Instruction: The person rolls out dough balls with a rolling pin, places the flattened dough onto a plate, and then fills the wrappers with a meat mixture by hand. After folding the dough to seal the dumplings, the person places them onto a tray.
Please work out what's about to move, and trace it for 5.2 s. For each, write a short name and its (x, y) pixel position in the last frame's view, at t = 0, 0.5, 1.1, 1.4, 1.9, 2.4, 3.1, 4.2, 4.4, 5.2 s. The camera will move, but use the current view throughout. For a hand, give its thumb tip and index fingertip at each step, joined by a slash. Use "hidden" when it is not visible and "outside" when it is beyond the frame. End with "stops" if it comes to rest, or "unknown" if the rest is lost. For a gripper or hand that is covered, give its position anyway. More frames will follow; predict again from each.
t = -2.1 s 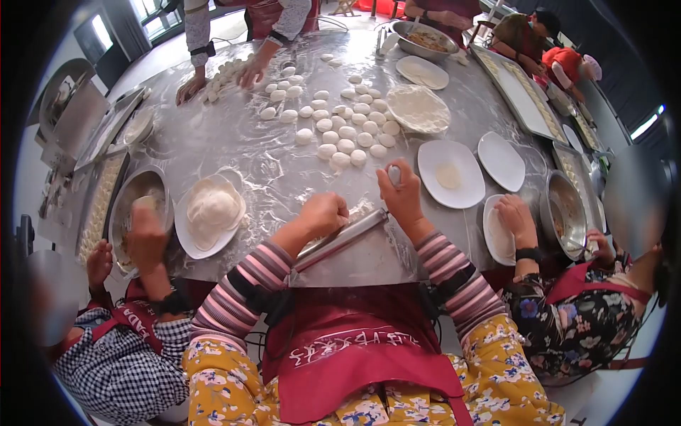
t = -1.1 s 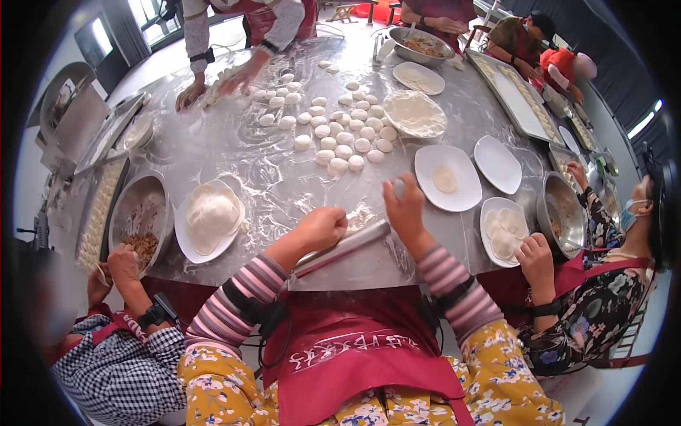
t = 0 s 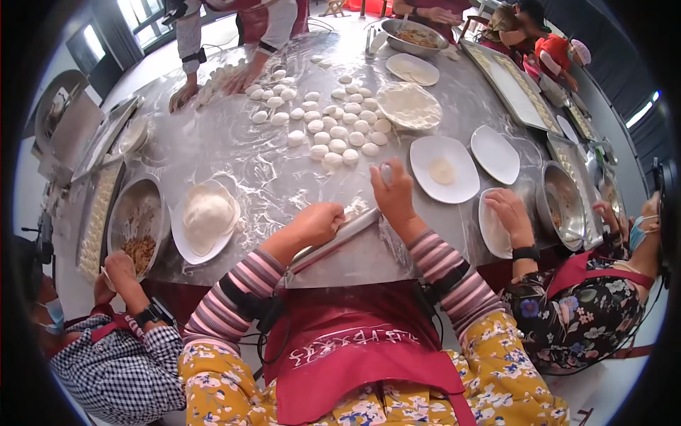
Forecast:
steel rolling pin with handle: (336, 237) (344, 267) (345, 265) (342, 242) (341, 240) (338, 239) (360, 268) (347, 266) (347, 270) (343, 259)
round dough wrapper: hidden (353, 226) (348, 235) (353, 221) hidden hidden (380, 225) (447, 179) stops
white dough piece: hidden hidden hidden hidden hidden hidden hidden (375, 142) (365, 153) (344, 235)
bunch of dough balls: (342, 146) (342, 146) (342, 146) (342, 146) (342, 146) (342, 146) (342, 146) (336, 160) (325, 179) (325, 179)
left hand: (339, 224)/(338, 223) (345, 221)/(339, 219) (341, 232)/(338, 231) (349, 219)/(343, 220) (347, 223)/(343, 221) (339, 224)/(337, 222) (389, 212)/(384, 209) (364, 165)/(370, 145) (360, 162)/(361, 152) (343, 229)/(342, 226)
right hand: (376, 173)/(386, 168) (405, 223)/(415, 221) (402, 215)/(411, 212) (380, 180)/(391, 174) (382, 178)/(393, 174) (382, 176)/(393, 172) (404, 247)/(417, 238) (401, 245)/(413, 239) (403, 247)/(414, 241) (395, 209)/(403, 206)

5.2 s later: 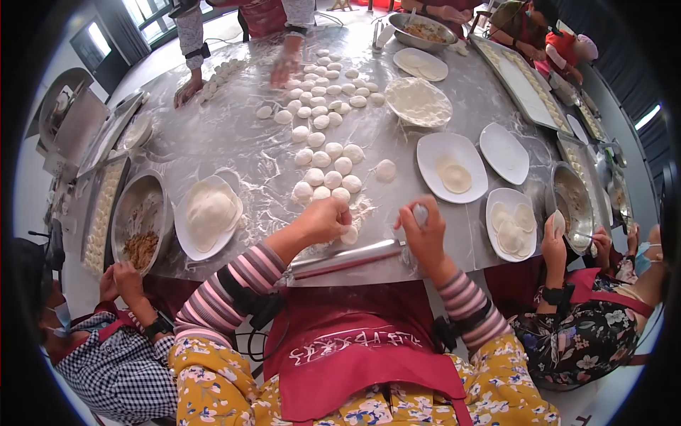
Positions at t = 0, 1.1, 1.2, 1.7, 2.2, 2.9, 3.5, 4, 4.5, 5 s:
steel rolling pin with handle: (346, 259) (345, 249) (343, 241) (342, 241) (344, 242) (346, 259) (348, 269) (348, 263) stops
right hand: (401, 208)/(408, 206) (393, 188)/(405, 183) (386, 178)/(398, 172) (387, 177)/(398, 171) (391, 181)/(403, 176) (402, 206)/(414, 201) (407, 223)/(421, 218) (406, 216)/(418, 212) (404, 212)/(416, 207) (405, 208)/(416, 205)

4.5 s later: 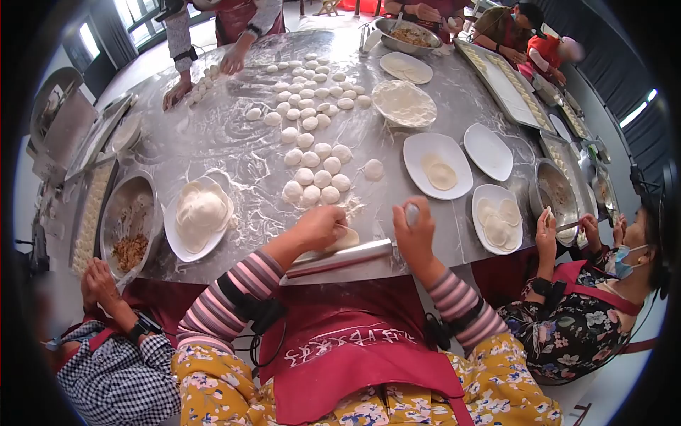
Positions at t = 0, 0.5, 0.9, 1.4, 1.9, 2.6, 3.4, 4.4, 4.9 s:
steel rolling pin with handle: (339, 258) (340, 255) (336, 241) (353, 268) (358, 265) (359, 265) (355, 265) (338, 263) (338, 264)
white dough piece: (344, 239) (346, 238) (336, 225) (414, 163) (423, 139) (421, 141) (430, 150) (421, 162) (421, 162)
white dough piece: (373, 169) (373, 169) (373, 169) (376, 182) (378, 195) (372, 203) (364, 215) (331, 229) (329, 237)
left hand: (342, 231)/(340, 226) (343, 228)/(340, 227) (332, 229)/(331, 229) (408, 155)/(403, 159) (378, 188)/(371, 178) (418, 158)/(415, 142) (424, 163)/(423, 140) (331, 224)/(326, 217) (324, 231)/(320, 228)
right hand: (393, 208)/(405, 203) (394, 204)/(405, 201) (381, 183)/(393, 178) (398, 237)/(411, 230) (402, 233)/(415, 229) (397, 237)/(408, 230) (397, 237)/(408, 229) (393, 222)/(406, 216) (394, 212)/(405, 208)

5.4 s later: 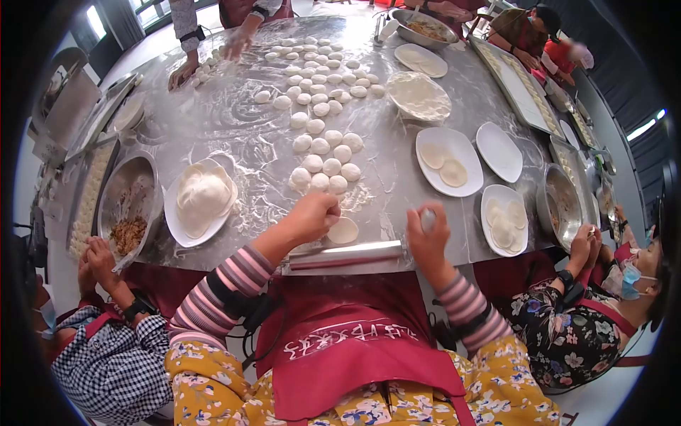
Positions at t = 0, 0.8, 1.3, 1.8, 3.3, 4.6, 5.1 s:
steel rolling pin with handle: (345, 256) (342, 231) (345, 233) (347, 237) (361, 260) (339, 227) (345, 229)
white dough piece: (343, 230) (347, 222) (350, 216) (355, 219) (383, 209) (460, 155) (460, 155)
left hand: (335, 220)/(335, 217) (342, 216)/(341, 214) (343, 219)/(337, 219) (345, 218)/(341, 217) (384, 199)/(381, 197) (340, 209)/(337, 206) (346, 210)/(340, 209)
right hand: (406, 205)/(417, 202) (387, 168)/(400, 162) (395, 175)/(406, 171) (397, 181)/(410, 177) (408, 230)/(423, 224) (385, 163)/(395, 157) (390, 166)/(400, 162)

